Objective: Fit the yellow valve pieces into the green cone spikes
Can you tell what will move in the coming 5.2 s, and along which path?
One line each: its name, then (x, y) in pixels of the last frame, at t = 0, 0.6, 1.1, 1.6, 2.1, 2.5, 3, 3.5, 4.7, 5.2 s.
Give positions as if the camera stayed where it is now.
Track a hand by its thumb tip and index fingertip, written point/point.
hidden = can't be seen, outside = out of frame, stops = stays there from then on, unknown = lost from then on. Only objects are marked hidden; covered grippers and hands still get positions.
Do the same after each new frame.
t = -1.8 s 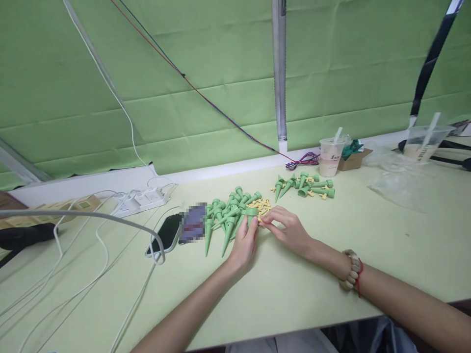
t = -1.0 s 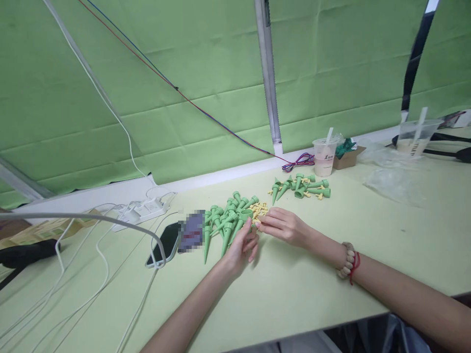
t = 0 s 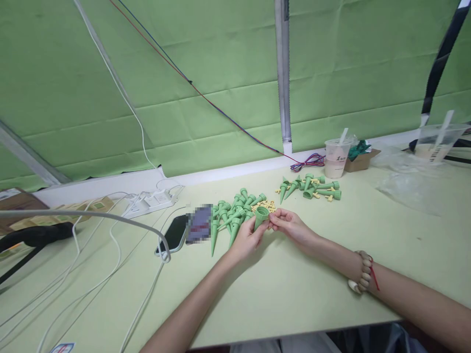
green cone spike: (260, 219) (259, 225) (257, 220) (258, 221) (256, 220) (257, 220) (258, 219) (255, 219) (259, 227) (252, 227)
left hand: (270, 222)/(267, 229) (273, 227)/(268, 241) (267, 219)/(263, 214) (266, 221)/(262, 212) (264, 218)/(261, 208) (263, 221)/(261, 211) (264, 218)/(261, 210) (261, 216)/(258, 209) (265, 216)/(262, 212) (254, 210)/(253, 212)
right hand: (269, 216)/(272, 222) (266, 222)/(273, 226) (265, 218)/(273, 221) (264, 219)/(272, 225) (267, 219)/(271, 222) (265, 226)/(271, 230) (266, 221)/(265, 220) (266, 219)/(264, 220) (267, 217)/(265, 226) (275, 214)/(276, 218)

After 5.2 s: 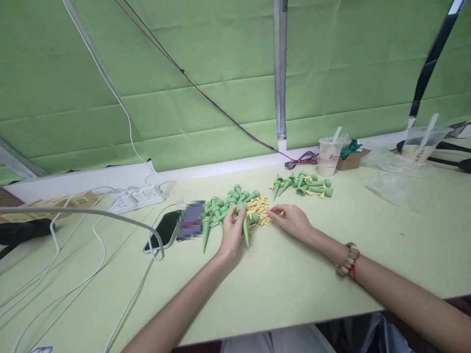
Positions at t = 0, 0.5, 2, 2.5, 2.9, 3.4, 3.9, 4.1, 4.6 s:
green cone spike: (244, 224) (253, 226) (249, 231) (254, 231) (255, 224) stops
yellow valve piece: (259, 222) (260, 224) (259, 222) (260, 227) (258, 234) (256, 233) (256, 234) (256, 232) (262, 229)
left hand: (247, 207)/(246, 209) (257, 216)/(258, 209) (246, 212)/(246, 220) (254, 218)/(255, 216) (258, 220)/(263, 217) (252, 219)/(259, 219) (252, 219)/(257, 220) (252, 218)/(257, 217) (259, 218)/(259, 211)
right hand: (268, 211)/(269, 215) (259, 221)/(260, 225) (260, 211)/(256, 224) (258, 221)/(255, 241) (255, 231)/(254, 241) (256, 227)/(245, 248) (255, 230)/(248, 243) (256, 230)/(251, 241) (259, 230)/(266, 235)

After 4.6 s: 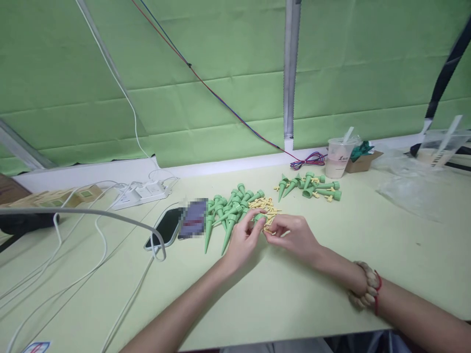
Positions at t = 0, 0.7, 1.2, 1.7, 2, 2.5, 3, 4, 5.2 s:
green cone spike: (259, 224) (254, 218) (258, 221) (255, 216) (255, 217) (256, 217) (255, 217) (251, 217) (255, 217)
yellow valve piece: (268, 231) (262, 228) (269, 229) (263, 225) stops
left hand: (265, 220)/(264, 212) (261, 217)/(259, 207) (266, 218)/(262, 213) (261, 214)/(259, 207) (264, 216)/(260, 211) (262, 217)/(260, 209) (263, 217)/(261, 210) (257, 214)/(256, 205) (258, 216)/(257, 206)
right hand: (265, 233)/(272, 239) (262, 226)/(257, 236) (270, 232)/(275, 233) (263, 225)/(261, 229) (263, 229)/(271, 232) (261, 228)/(261, 230) (263, 225)/(268, 225) (262, 224)/(264, 223) (262, 222)/(261, 230)

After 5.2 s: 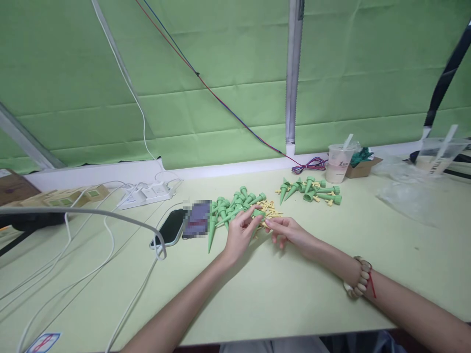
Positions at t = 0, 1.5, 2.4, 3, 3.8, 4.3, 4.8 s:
green cone spike: (258, 218) (258, 229) (263, 214) (264, 214) (266, 214) (263, 212) (263, 210)
left hand: (260, 216)/(260, 207) (265, 218)/(262, 212) (264, 217)/(261, 231) (264, 217)/(264, 224) (264, 219)/(265, 213) (262, 216)/(263, 220) (260, 215)/(259, 225)
right hand: (265, 222)/(263, 230) (271, 230)/(277, 233) (271, 221)/(273, 219) (268, 222)/(274, 225) (265, 222)/(272, 224) (268, 217)/(266, 224) (269, 220)/(266, 222)

